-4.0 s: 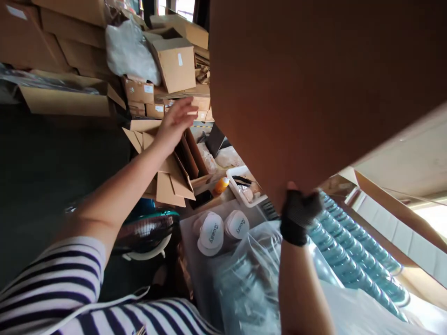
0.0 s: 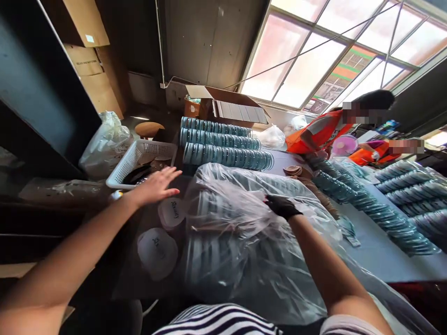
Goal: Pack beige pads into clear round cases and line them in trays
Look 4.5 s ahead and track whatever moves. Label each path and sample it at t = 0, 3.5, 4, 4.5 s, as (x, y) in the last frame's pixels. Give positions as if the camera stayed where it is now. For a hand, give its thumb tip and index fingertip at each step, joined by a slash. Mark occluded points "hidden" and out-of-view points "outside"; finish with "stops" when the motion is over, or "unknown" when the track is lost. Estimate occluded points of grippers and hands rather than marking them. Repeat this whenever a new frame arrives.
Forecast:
large clear plastic bag: (258, 237) (374, 234) stops
long row of clear round cases: hidden outside (373, 238) (373, 260)
right hand: (262, 199)/(264, 198) outside outside (421, 271)/(415, 273)

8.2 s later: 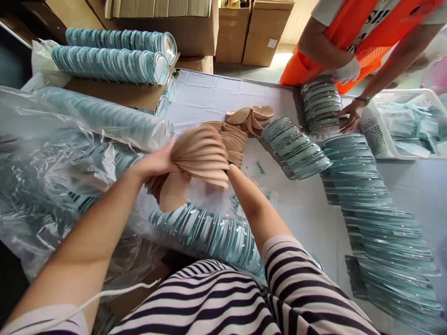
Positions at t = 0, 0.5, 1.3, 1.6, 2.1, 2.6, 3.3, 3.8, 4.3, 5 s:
stack of beige pads: (192, 163) (208, 191) (210, 184) (211, 185) (207, 183) stops
small white sachet: hidden hidden hidden hidden (261, 196) (240, 197) (225, 221) hidden hidden hidden
pair of beige pads: hidden hidden hidden hidden hidden hidden (208, 196) (222, 205) (208, 238) hidden

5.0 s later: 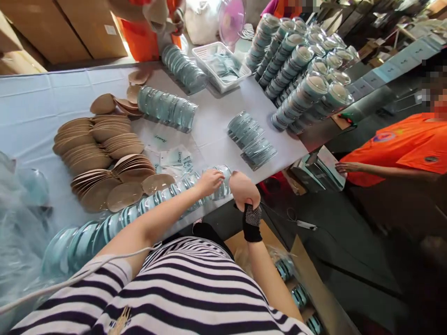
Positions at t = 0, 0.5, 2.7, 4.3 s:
left hand: (221, 180)/(223, 179) (229, 193)/(225, 184) (232, 192)/(229, 188) (154, 202)/(152, 208)

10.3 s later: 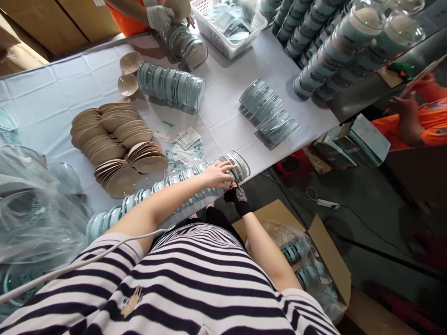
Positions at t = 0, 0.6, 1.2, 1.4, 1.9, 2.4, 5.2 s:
small white sachet: hidden hidden (187, 135) (164, 155) (160, 184) (164, 181) hidden
left hand: (227, 187)/(229, 181) (224, 188)/(230, 182) (191, 193)/(185, 173) (178, 178)/(164, 161) (157, 195)/(164, 193) (151, 167)/(156, 170) (219, 196)/(215, 188)
right hand: (231, 182)/(226, 188) (214, 140)/(215, 137) (190, 132)/(193, 136) (164, 161)/(165, 163) (164, 183)/(167, 174) (169, 180)/(172, 180) (218, 199)/(221, 191)

